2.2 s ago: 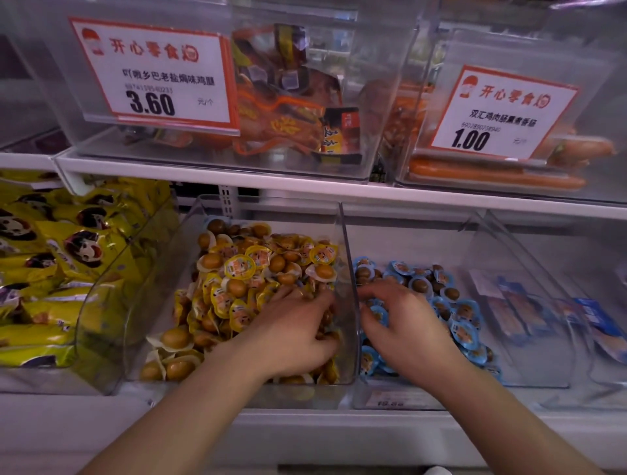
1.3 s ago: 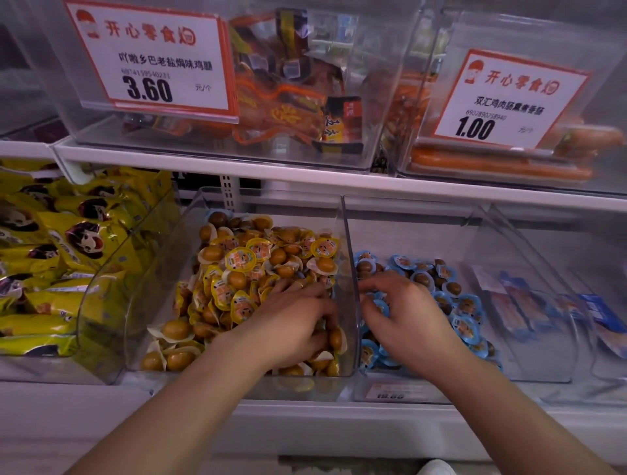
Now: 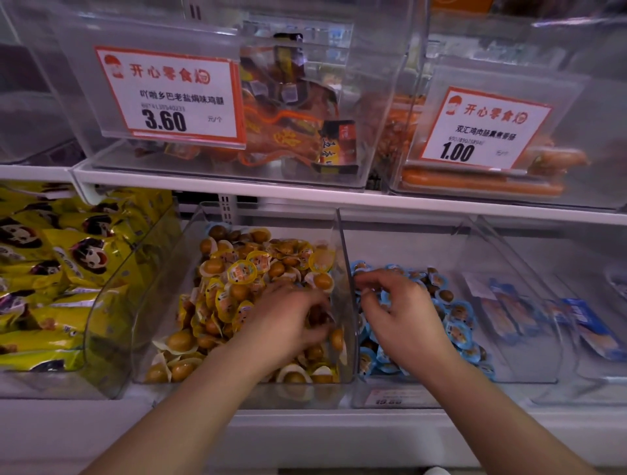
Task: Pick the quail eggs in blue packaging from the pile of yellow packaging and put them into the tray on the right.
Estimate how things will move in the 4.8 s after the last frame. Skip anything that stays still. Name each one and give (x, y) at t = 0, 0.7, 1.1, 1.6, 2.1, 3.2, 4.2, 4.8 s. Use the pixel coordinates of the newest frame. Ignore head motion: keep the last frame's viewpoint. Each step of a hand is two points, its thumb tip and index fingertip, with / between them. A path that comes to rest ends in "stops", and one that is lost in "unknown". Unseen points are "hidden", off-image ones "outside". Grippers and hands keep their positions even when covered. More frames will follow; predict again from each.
first bunch of blue-packaged quail eggs: hidden hidden hidden hidden hidden hidden (243, 298) (151, 287)
left hand: (336, 327)/(333, 310) (220, 304)/(228, 285) (153, 326)/(148, 281) (168, 318)/(165, 266) (161, 321)/(161, 268) (138, 323)/(157, 288) (234, 319)/(238, 288) (156, 267)/(155, 249)
right hand: (367, 286)/(353, 277) (403, 285)/(400, 266) (182, 297)/(191, 274) (229, 303)/(233, 290) (219, 341)/(209, 277) (211, 302)/(215, 281) (268, 327)/(267, 283) (249, 274)/(247, 258)

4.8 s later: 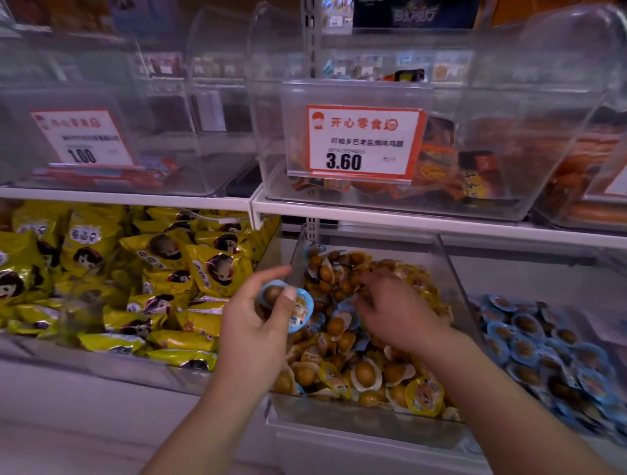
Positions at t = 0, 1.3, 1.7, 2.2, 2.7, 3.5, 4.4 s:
first bunch of blue-packaged quail eggs: (288, 304) (311, 302) (421, 319) (546, 293) hidden hidden hidden
second bunch of blue-packaged quail eggs: hidden hidden hidden hidden hidden (315, 320) (395, 300)
left hand: (290, 285)/(293, 269) (310, 289)/(309, 269) (406, 300)/(426, 272) (481, 317)/(477, 272) (348, 309)/(360, 299) (270, 290)/(286, 289) (368, 302)/(357, 271)
right hand: (355, 295)/(350, 279) (358, 284)/(357, 273) (420, 285)/(387, 287) (540, 262)/(532, 266) (534, 268)/(516, 260) (306, 335)/(301, 308) (373, 292)/(367, 295)

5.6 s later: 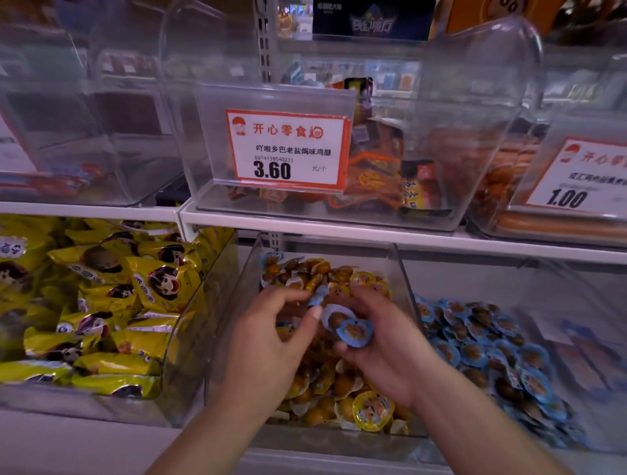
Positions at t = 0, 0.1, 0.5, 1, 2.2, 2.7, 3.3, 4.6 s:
second bunch of blue-packaged quail eggs: (345, 325) (345, 317) (474, 317) hidden hidden hidden hidden hidden
third bunch of blue-packaged quail eggs: hidden hidden hidden hidden (341, 299) (325, 344) (358, 314) (341, 335)
left hand: (319, 312)/(314, 298) (330, 323)/(335, 304) (328, 344)/(331, 330) (304, 376)/(306, 348) (303, 359)/(295, 349) (312, 347)/(301, 337) (320, 352)/(321, 343) (301, 361)/(294, 345)
right hand: (343, 287)/(322, 302) (335, 281)/(314, 295) (466, 271)/(445, 284) (456, 292)/(435, 288) (337, 307)/(335, 299) (319, 345)/(321, 331) (343, 314)/(340, 296) (327, 343)/(317, 321)

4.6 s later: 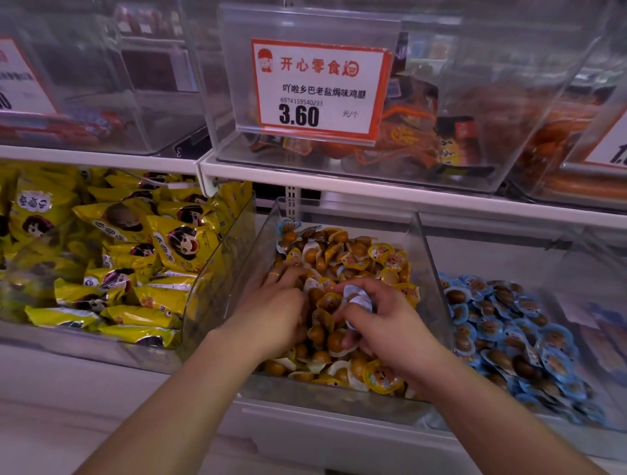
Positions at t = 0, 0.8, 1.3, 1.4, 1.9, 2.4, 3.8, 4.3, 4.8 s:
third bunch of blue-packaged quail eggs: (358, 302) (439, 258) hidden hidden hidden hidden hidden hidden hidden
fourth bunch of blue-packaged quail eggs: hidden hidden hidden hidden hidden hidden (334, 291) (344, 288) (359, 274)
left hand: (316, 326)/(309, 311) (345, 276)/(361, 261) (328, 285)/(341, 273) (315, 281)/(330, 273) (258, 291)/(252, 246) (259, 298)/(261, 253) (322, 326)/(320, 307) (332, 316)/(327, 301) (307, 273)/(311, 270)
right hand: (343, 309)/(334, 287) (427, 251)/(423, 247) (495, 247)/(480, 242) (473, 238)/(458, 232) (275, 247)/(286, 228) (270, 281)/(275, 266) (330, 295)/(327, 269) (351, 284)/(348, 273) (368, 263)/(362, 269)

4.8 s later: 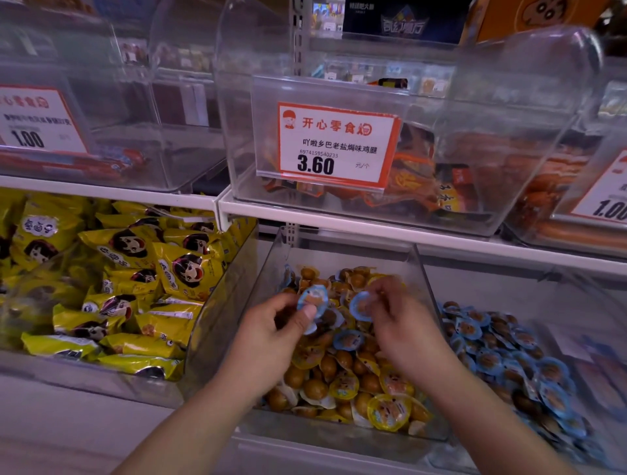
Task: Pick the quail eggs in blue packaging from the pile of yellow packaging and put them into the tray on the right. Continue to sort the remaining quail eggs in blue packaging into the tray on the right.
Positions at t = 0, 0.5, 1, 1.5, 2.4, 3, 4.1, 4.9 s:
fourth bunch of blue-packaged quail eggs: (362, 306) (342, 328) (343, 299) (367, 312) hidden hidden hidden hidden
fifth bunch of blue-packaged quail eggs: hidden hidden hidden hidden (336, 324) (250, 330) (211, 310) (381, 327)
left hand: (312, 304)/(315, 301) (300, 299)/(306, 298) (313, 294)/(323, 297) (366, 321)/(366, 293) (327, 325)/(343, 311) (248, 305)/(273, 296) (197, 280)/(217, 284) (374, 305)/(383, 280)
right hand: (371, 294)/(364, 300) (344, 328)/(331, 316) (353, 306)/(346, 282) (363, 282)/(335, 285) (529, 299)/(513, 291) (321, 324)/(304, 306) (266, 309)/(273, 292) (390, 286)/(347, 292)

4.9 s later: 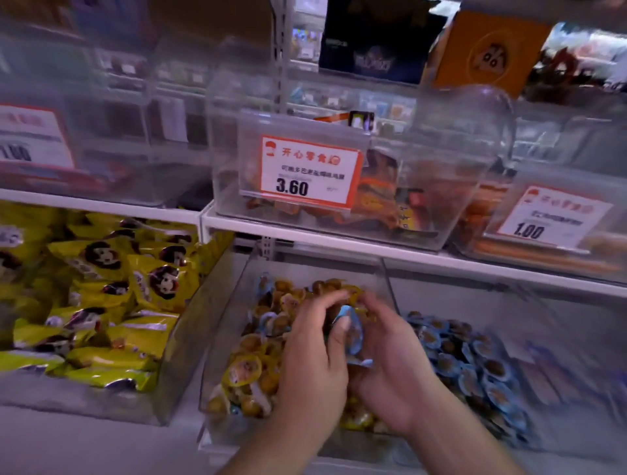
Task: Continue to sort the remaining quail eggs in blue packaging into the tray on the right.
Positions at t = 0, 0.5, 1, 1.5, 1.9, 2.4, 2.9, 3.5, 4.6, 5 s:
fifth bunch of blue-packaged quail eggs: (349, 333) (483, 331) hidden hidden hidden hidden hidden hidden hidden hidden
sixth bunch of blue-packaged quail eggs: hidden hidden hidden hidden hidden hidden (273, 289) (320, 367) (356, 355) (383, 324)
left hand: (343, 312)/(351, 290) (413, 334)/(407, 292) (323, 340)/(333, 328) (223, 333)/(233, 293) (222, 333)/(227, 287) (224, 335)/(225, 288) (232, 331)/(234, 290) (325, 367)/(320, 336) (312, 327)/(308, 322) (367, 331)/(362, 288)
right hand: (358, 296)/(319, 302) (456, 317)/(449, 308) (470, 315)/(452, 309) (254, 332)/(251, 314) (249, 348)/(244, 332) (237, 327)/(235, 328) (261, 305)/(259, 296) (339, 316)/(335, 308) (341, 331)/(338, 334) (376, 299)/(358, 305)

